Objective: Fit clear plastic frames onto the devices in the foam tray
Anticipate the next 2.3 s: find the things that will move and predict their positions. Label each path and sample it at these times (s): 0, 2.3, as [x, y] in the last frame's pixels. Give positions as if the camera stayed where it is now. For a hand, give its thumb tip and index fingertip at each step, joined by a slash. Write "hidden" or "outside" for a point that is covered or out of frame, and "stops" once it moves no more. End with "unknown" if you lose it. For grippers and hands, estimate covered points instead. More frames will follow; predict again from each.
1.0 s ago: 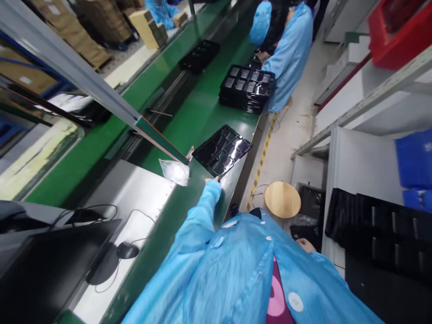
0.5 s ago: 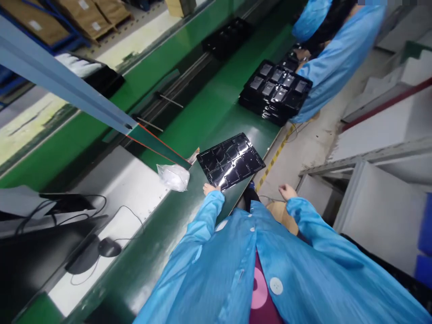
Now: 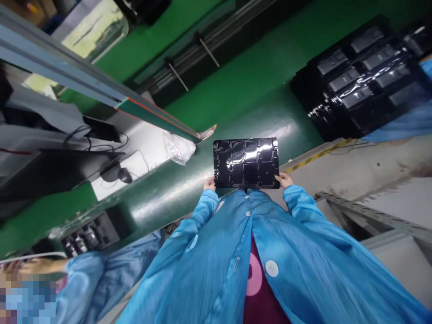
glossy black plastic tray: [246, 163] [416, 286]
right hand: [276, 172]/[276, 173] [391, 275]/[390, 278]

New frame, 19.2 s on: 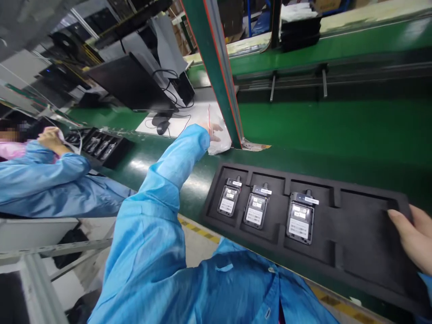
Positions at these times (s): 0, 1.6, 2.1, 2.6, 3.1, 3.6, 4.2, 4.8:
black foam tray with devices: [307, 225] [307, 229] [307, 229] [292, 210] stops
bunch of clear plastic frames: hidden hidden [205, 122] [258, 203] [279, 220] [288, 224] [270, 207] [268, 204]
clear plastic frame: hidden hidden hidden hidden hidden hidden [321, 223] [312, 215]
left hand: [221, 137]/[220, 131] [221, 124]/[219, 120] [209, 120]/[208, 116] [254, 207]/[256, 185] [276, 217]/[277, 204] [285, 218]/[286, 208] [272, 206]/[272, 194] [272, 211]/[281, 191]

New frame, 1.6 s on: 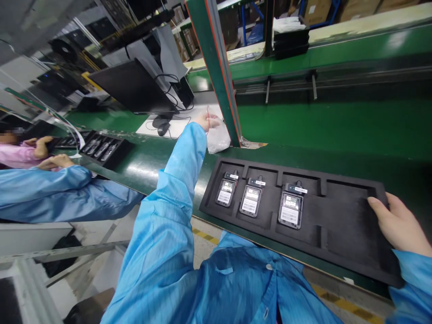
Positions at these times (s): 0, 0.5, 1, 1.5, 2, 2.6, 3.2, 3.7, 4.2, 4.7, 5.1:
black foam tray with devices: [297, 214] [297, 215] [284, 199] stops
bunch of clear plastic frames: hidden [204, 122] [252, 188] [271, 204] [278, 208] [263, 195] [262, 193] [256, 195] [257, 203] [252, 170] [276, 169]
left hand: [218, 124]/[216, 121] [207, 120]/[206, 116] [248, 191]/[250, 173] [268, 201]/[269, 192] [276, 203]/[277, 195] [264, 194]/[265, 183] [265, 199]/[273, 181] [253, 204]/[263, 186] [252, 198]/[256, 174] [271, 193]/[271, 190] [272, 184]/[273, 186]

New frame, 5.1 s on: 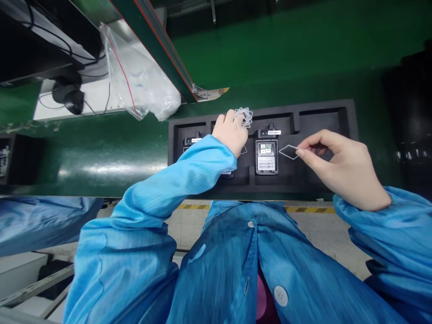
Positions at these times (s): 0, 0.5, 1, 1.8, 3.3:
bunch of clear plastic frames: [243, 117] [226, 142] [240, 140] [243, 152] [249, 151]
clear plastic frame: [289, 152] [277, 152] [264, 147] [266, 147] [267, 149]
left hand: [242, 137]/[244, 139] [230, 137]/[234, 117] [247, 163]/[261, 157] [248, 169]/[263, 154] [256, 169]/[260, 155]
right hand: [300, 152]/[301, 152] [287, 153]/[286, 153] [272, 146]/[270, 148] [275, 146]/[273, 141] [282, 166]/[271, 154]

